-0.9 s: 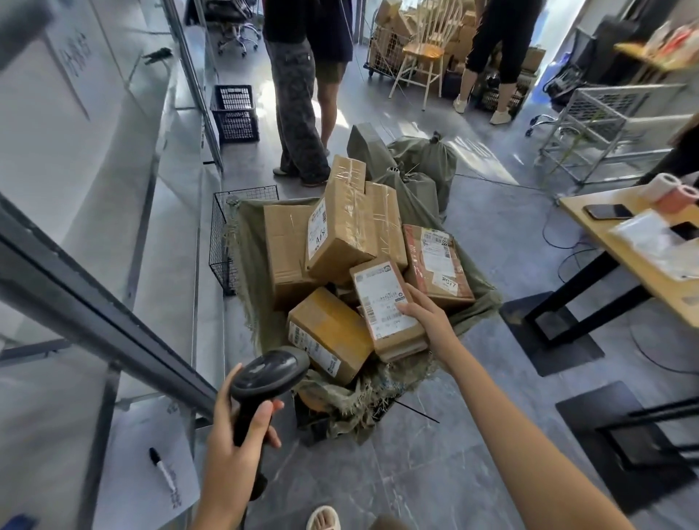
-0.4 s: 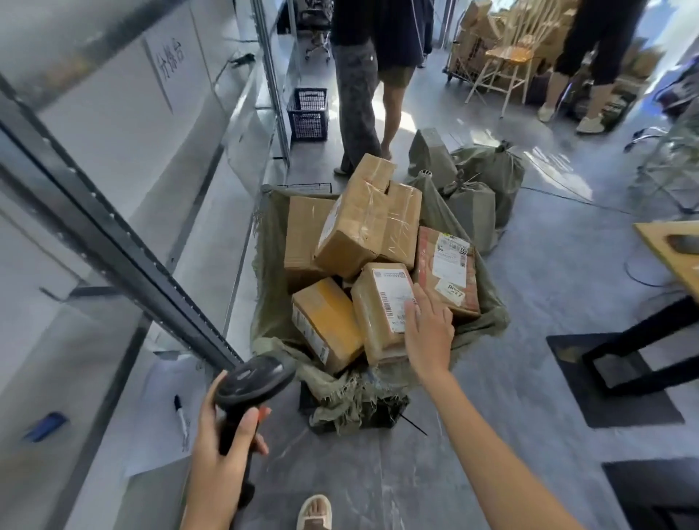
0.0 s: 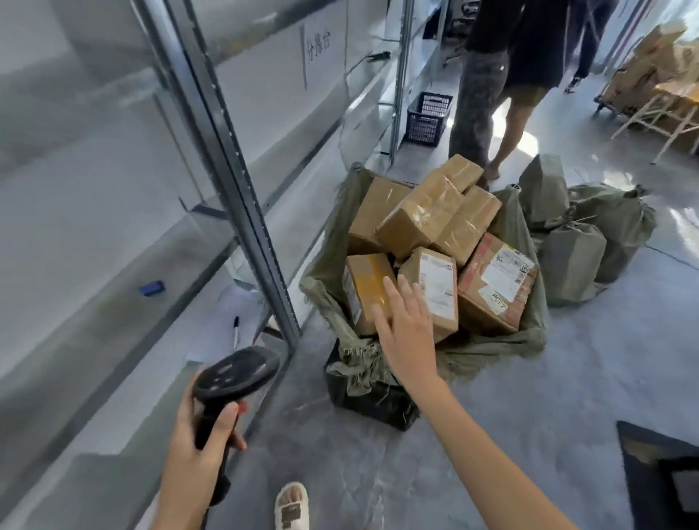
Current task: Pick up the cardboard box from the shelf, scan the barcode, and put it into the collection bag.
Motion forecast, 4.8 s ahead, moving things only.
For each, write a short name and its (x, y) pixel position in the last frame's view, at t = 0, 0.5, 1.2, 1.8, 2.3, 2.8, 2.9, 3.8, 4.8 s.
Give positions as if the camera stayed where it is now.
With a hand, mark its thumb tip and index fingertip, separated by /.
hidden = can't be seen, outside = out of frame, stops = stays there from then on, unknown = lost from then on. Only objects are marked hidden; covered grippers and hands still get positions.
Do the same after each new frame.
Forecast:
black barcode scanner: (226, 393) outside hidden hidden hidden hidden hidden hidden outside
left hand: (233, 405)/(219, 368) outside unknown
right hand: (376, 306)/(385, 282) outside unknown

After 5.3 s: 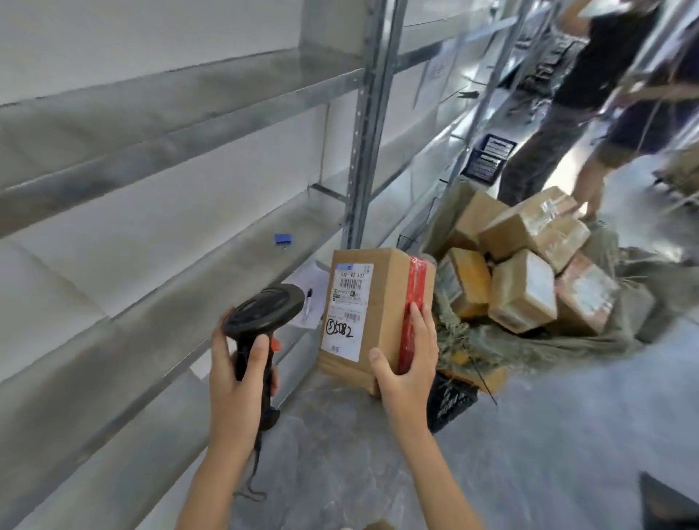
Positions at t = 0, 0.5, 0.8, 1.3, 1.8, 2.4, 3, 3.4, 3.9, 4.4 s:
black barcode scanner: (258, 330) (384, 261) (396, 219) (422, 198) (429, 196) (424, 200) (425, 207) (413, 216) (338, 284) outside
cardboard box with red tape stripe: (376, 317) (469, 273) (472, 234) (468, 244) (468, 245) (469, 251) (464, 247) (465, 245) (465, 245) hidden
left hand: (266, 337)/(256, 318) (387, 265)/(385, 248) (400, 220)/(395, 210) (427, 195)/(423, 195) (434, 194)/(428, 193) (428, 197)/(423, 198) (429, 204)/(423, 204) (415, 216)/(410, 209) (346, 284)/(312, 289) outside
right hand: (374, 350)/(412, 302) (472, 285)/(508, 255) (477, 230)/(494, 210) (466, 241)/(486, 220) (466, 242)/(490, 223) (470, 237)/(494, 225) (462, 237)/(492, 223) (460, 232)/(484, 216) (370, 346)/(366, 305) outside

